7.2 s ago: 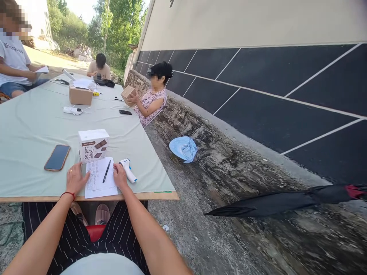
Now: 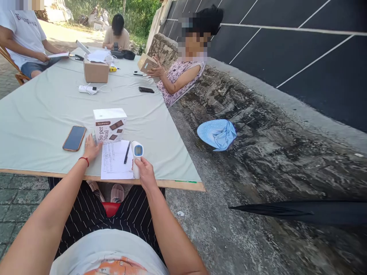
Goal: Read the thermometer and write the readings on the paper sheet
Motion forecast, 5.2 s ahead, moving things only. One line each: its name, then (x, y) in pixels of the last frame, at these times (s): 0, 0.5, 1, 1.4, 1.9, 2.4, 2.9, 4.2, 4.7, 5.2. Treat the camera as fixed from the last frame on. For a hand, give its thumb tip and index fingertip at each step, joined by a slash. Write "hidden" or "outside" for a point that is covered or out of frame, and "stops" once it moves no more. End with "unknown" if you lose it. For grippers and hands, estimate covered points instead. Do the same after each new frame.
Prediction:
white and blue infrared thermometer: (137, 155) (143, 154) (145, 157) stops
black pen: (127, 152) (127, 152) (127, 154) (128, 157) (130, 164) stops
left hand: (102, 142)/(95, 132) (106, 158)/(101, 148) (108, 161)/(104, 152) stops
right hand: (135, 158)/(133, 160) (142, 159)/(146, 156) (127, 153)/(126, 146) (127, 157)/(128, 151) (121, 161)/(120, 159) (121, 162)/(120, 163) stops

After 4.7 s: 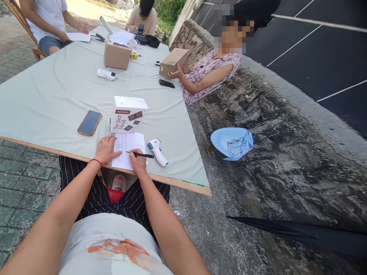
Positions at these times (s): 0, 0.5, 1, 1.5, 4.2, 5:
white and blue infrared thermometer: (157, 151) (157, 151) (157, 151) (157, 151) (134, 124) (155, 147)
black pen: (140, 154) (141, 154) (142, 154) (141, 154) (147, 148) (147, 148)
right hand: (131, 153)/(130, 154) (131, 152)/(130, 153) (133, 152)/(131, 153) (132, 153)/(130, 154) (129, 126)/(128, 134) (148, 150)/(145, 151)

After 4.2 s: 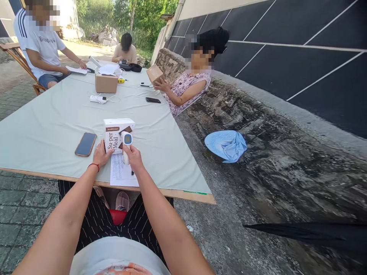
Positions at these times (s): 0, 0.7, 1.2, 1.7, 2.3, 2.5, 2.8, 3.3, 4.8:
white and blue infrared thermometer: (127, 144) (149, 163) (149, 160) (153, 166) stops
black pen: (132, 172) (132, 172) (132, 172) (132, 166) (139, 174) stops
right hand: (123, 145)/(124, 151) (145, 166)/(143, 167) (147, 164)/(151, 159) (135, 163)/(130, 157) (130, 168)/(129, 166) (130, 168)/(130, 169) stops

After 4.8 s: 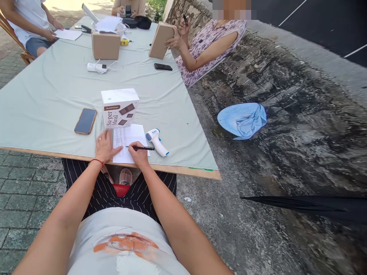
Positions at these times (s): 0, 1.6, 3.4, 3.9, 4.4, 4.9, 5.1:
white and blue infrared thermometer: (157, 142) (157, 142) (123, 127) (124, 128) (130, 131) (147, 135) (150, 136)
black pen: (141, 147) (144, 148) hidden hidden hidden (134, 144) (134, 144)
left hand: (121, 147)/(111, 131) (121, 147)/(111, 131) (106, 118)/(105, 117) (111, 121)/(106, 119) unknown
right hand: (131, 147)/(130, 148) (133, 145)/(133, 147) (120, 131)/(119, 133) (121, 132)/(120, 134) (127, 137)/(127, 135) (143, 140)/(147, 138) (148, 142)/(154, 137)

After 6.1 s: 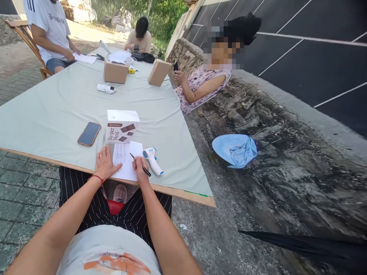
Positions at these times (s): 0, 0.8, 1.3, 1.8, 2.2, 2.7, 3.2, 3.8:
right hand: (137, 158)/(132, 158) (131, 163)/(130, 164) stops

